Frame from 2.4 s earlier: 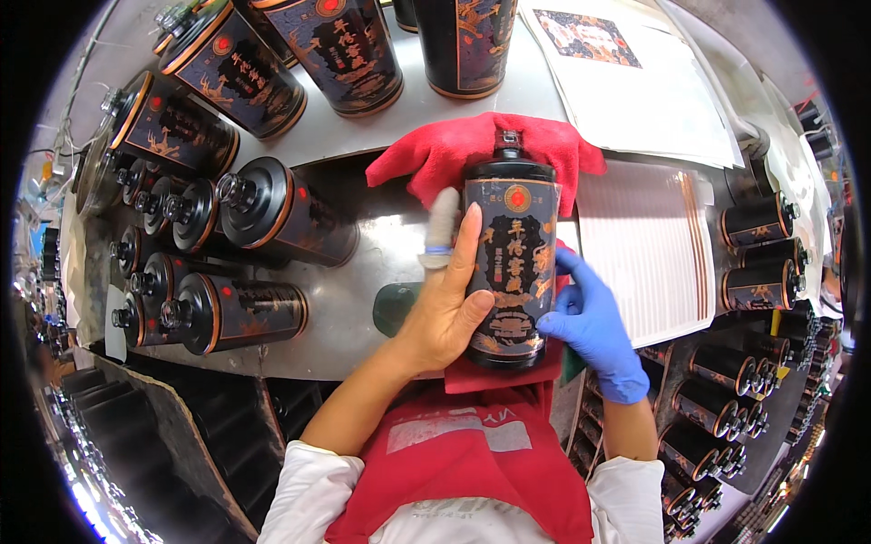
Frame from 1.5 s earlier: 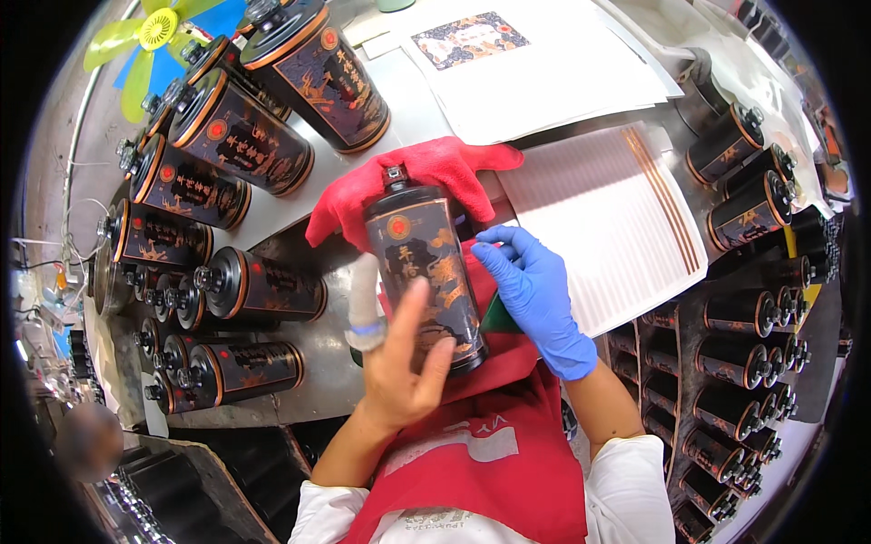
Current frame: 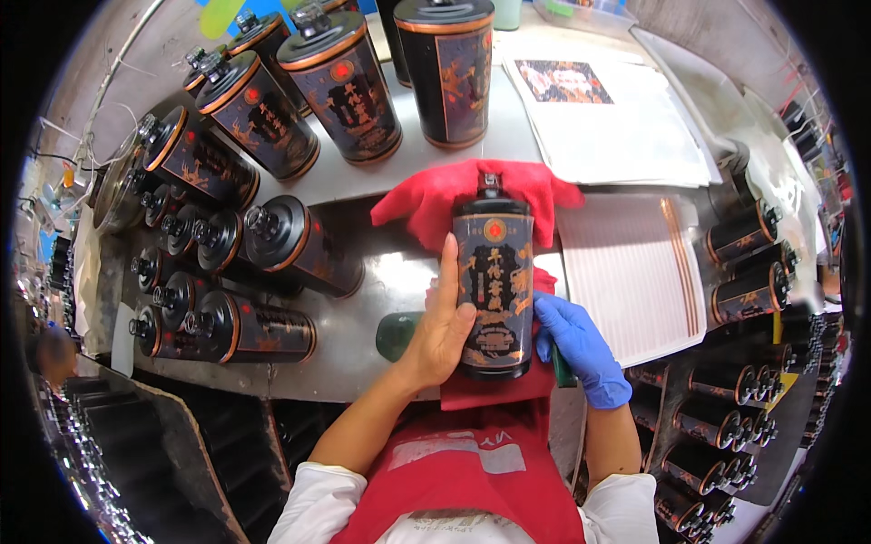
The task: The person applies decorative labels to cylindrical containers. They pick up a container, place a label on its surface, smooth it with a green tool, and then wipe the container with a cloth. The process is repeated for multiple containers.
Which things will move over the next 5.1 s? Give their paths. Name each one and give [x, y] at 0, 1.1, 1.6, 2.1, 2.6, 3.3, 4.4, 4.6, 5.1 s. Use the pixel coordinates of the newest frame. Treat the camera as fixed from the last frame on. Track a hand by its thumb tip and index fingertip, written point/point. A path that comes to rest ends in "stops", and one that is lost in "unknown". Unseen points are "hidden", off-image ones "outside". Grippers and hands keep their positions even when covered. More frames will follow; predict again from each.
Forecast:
green plastic scraper: [559, 362] [557, 284] [599, 298] [487, 235] [541, 273] [527, 295] [552, 271] [535, 294] [514, 205]
green plastic scraper: [399, 335] [399, 335] [399, 335] [401, 342] [442, 266] [465, 298] [432, 322] [387, 321] [383, 340]
left hand: [470, 306]/[445, 243] [444, 238]/[479, 243] [482, 334]/[460, 264] [409, 355]/[384, 319] [454, 251]/[434, 232] [465, 279]/[444, 260] [431, 310]/[417, 297] [391, 319]/[378, 307] [479, 375]/[437, 295]
right hand: [530, 306]/[519, 290] [528, 223]/[509, 251] [602, 280]/[601, 252] [516, 265]/[489, 248] [544, 257]/[559, 221] [539, 280]/[549, 252] [547, 273]/[564, 247] [544, 312]/[558, 301] [532, 221]/[531, 199]

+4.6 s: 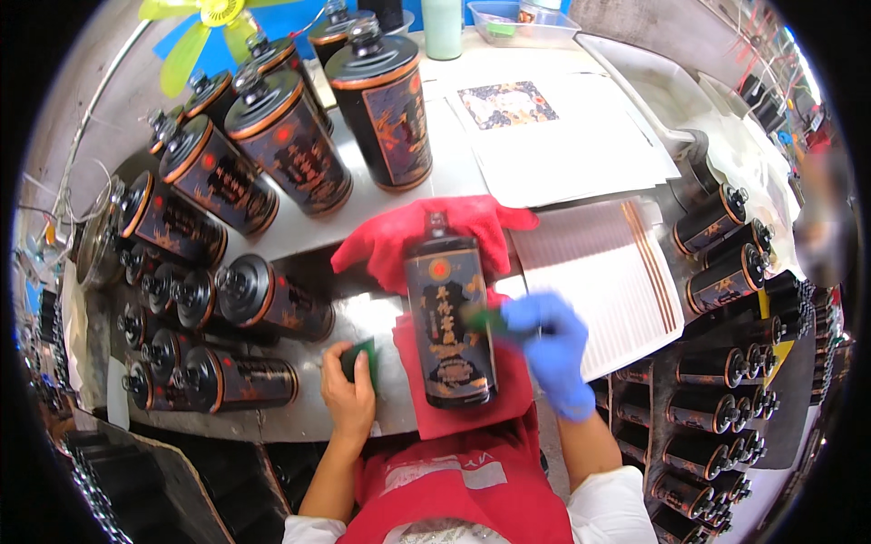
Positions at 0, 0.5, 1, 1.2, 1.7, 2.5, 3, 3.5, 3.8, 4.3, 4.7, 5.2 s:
green plastic scraper: [493, 322] [458, 242] [457, 211] [454, 306] [414, 229] [477, 311] [479, 437] [659, 311] [659, 279] [683, 293] [673, 361] [609, 338]
green plastic scraper: [359, 362] [357, 380] stops
thin gold decal strip: [648, 265] [648, 265] [648, 265] [648, 265] [648, 265] [648, 265] [648, 265] [648, 265] [642, 265] [652, 260] [530, 338] [470, 303]
left hand: [364, 359]/[350, 349] [454, 404]/[402, 333] [451, 400]/[427, 356] [450, 405]/[450, 377] [439, 419]/[454, 405] [436, 420]/[398, 378] [461, 394]/[400, 323] [466, 398]/[400, 315] [463, 401]/[399, 319] [466, 396]/[417, 329] [482, 361]/[485, 300] [430, 319]/[431, 313]
right hand: [504, 338]/[516, 326] [478, 254]/[474, 234] [460, 228]/[452, 193] [462, 301]/[449, 267] [415, 261]/[397, 228] [505, 337]/[504, 335] [515, 450]/[504, 435] [660, 277]/[673, 272] [649, 253]/[655, 257] [655, 257]/[654, 264] [604, 329]/[596, 313] [549, 295]/[550, 291]

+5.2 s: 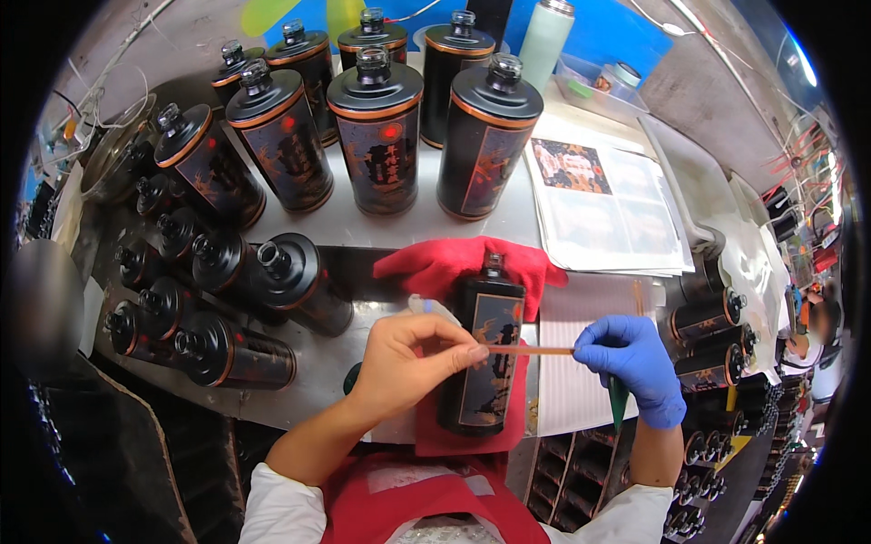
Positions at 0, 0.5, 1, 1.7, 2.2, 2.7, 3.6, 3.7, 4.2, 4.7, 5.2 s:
green plastic scraper: [618, 400] [599, 347] [601, 345] [594, 345] [586, 342] [591, 348] [572, 350] [569, 349] [562, 353] [553, 354] [562, 356]
thin gold decal strip: [531, 350] [514, 291] [515, 292] [507, 298] [509, 291] [506, 294] [494, 293] [490, 295] stops
left hand: [479, 351]/[480, 346] [465, 293]/[461, 289] [468, 296]/[460, 290] [461, 289]/[445, 290] [497, 438]/[518, 398] [493, 440]/[510, 403] [481, 439]/[502, 409] [465, 435]/[489, 407] [475, 436]/[499, 405] [488, 459]/[491, 409] [451, 386]/[428, 317]
right hand: [578, 353]/[578, 350] [562, 300]/[564, 306] [565, 303]/[568, 309] [560, 303]/[561, 308] [553, 298]/[556, 303] [556, 303]/[556, 307] [532, 303]/[528, 306] [527, 301]/[523, 305] [521, 298]/[517, 302] [517, 298]/[520, 303] [571, 303]/[546, 322]

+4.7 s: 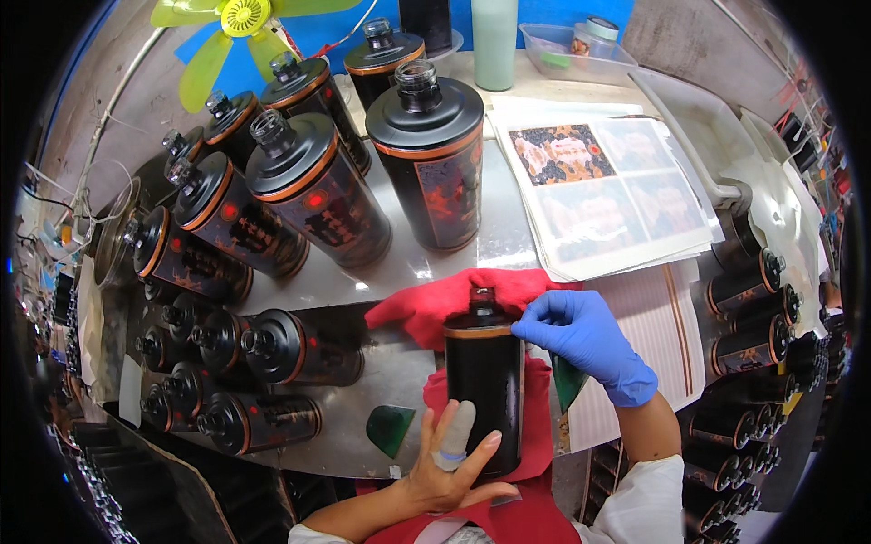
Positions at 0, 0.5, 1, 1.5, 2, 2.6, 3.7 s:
green plastic scraper: [566, 381] [585, 370] [585, 371] [515, 338] [554, 342] [548, 341] [541, 338]
left hand: [511, 490]/[506, 444] [456, 432]/[422, 366] [487, 330]/[429, 268] [525, 467]/[500, 412] [494, 473]/[443, 396] [493, 478]/[454, 415] [499, 475]/[454, 413]
right hand: [518, 327]/[524, 328] [589, 309]/[564, 335] [585, 351]/[575, 324] [522, 345]/[533, 299] [554, 335]/[567, 304] [549, 332]/[557, 301] [540, 328]/[552, 296]

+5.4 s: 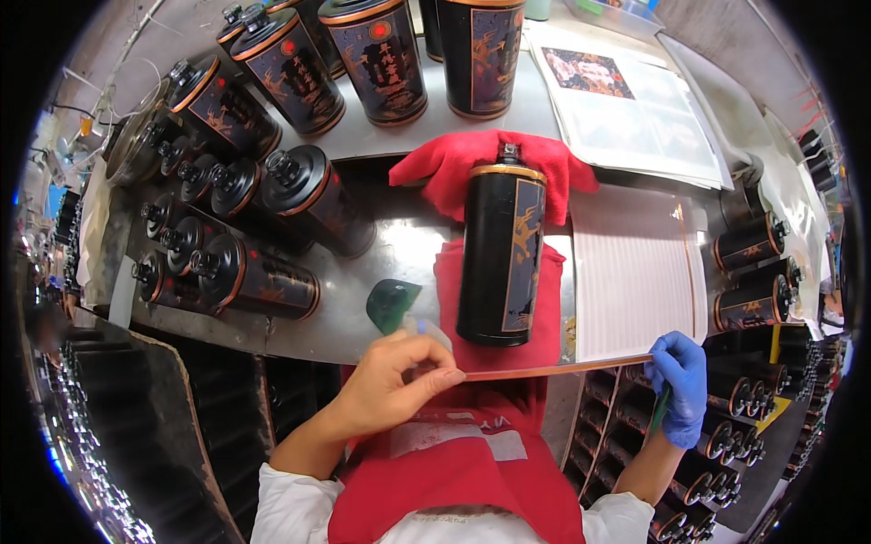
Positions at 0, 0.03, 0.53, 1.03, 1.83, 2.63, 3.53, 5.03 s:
green plastic scraper: [661, 404] [660, 403] [648, 377] [647, 373] [649, 371] [600, 384] [546, 391] [578, 373]
thin gold decal strip: [558, 369] [556, 366] [557, 339] [557, 336] [555, 342] [521, 345] [499, 345] [499, 338]
left hand: [461, 379]/[452, 381] [452, 374]/[443, 375] [473, 342]/[463, 341] [479, 348]/[457, 321] [477, 342]/[455, 319] [472, 360]/[434, 264] [479, 356]/[435, 268] [504, 336]/[463, 241]
right hand: [655, 353]/[656, 356] [651, 350]/[652, 353] [643, 326]/[641, 335] [641, 326]/[638, 333] [643, 326]/[641, 333] [588, 336]/[587, 338] [527, 342]/[527, 341] [590, 306]/[563, 322]

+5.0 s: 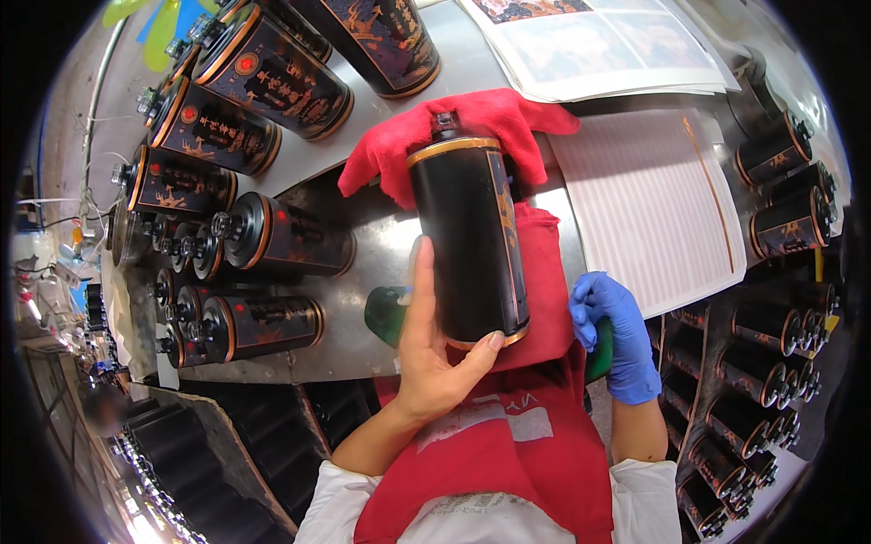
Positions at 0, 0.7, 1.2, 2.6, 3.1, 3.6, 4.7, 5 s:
black bottle with decorative label: [470, 239] [468, 240] [458, 244] [458, 242] [464, 242] [480, 234] [80, 265] [132, 284]
green plastic scraper: [599, 351] [560, 353] [541, 355] [557, 341] [558, 348] [606, 185] hidden [112, 273]
thin gold decal strip: [453, 146] [452, 142] [445, 148] [446, 150] [452, 146] [475, 144] [46, 154] [125, 252]
thin gold decal strip: [485, 343] [489, 341] [473, 345] [475, 344] [480, 343] [479, 332] [115, 355] [145, 326]
left hand: [496, 334]/[427, 240] [512, 366]/[420, 239] [476, 332]/[433, 262] [488, 346]/[417, 266] [470, 339]/[402, 278] [540, 354]/[559, 322] [239, 415]/[219, 426] [251, 429]/[225, 424]
right hand: [601, 271]/[574, 294] [560, 340]/[570, 312] [534, 347]/[549, 314] [552, 333]/[566, 303] [553, 337]/[567, 309] [579, 113]/[573, 134] unknown

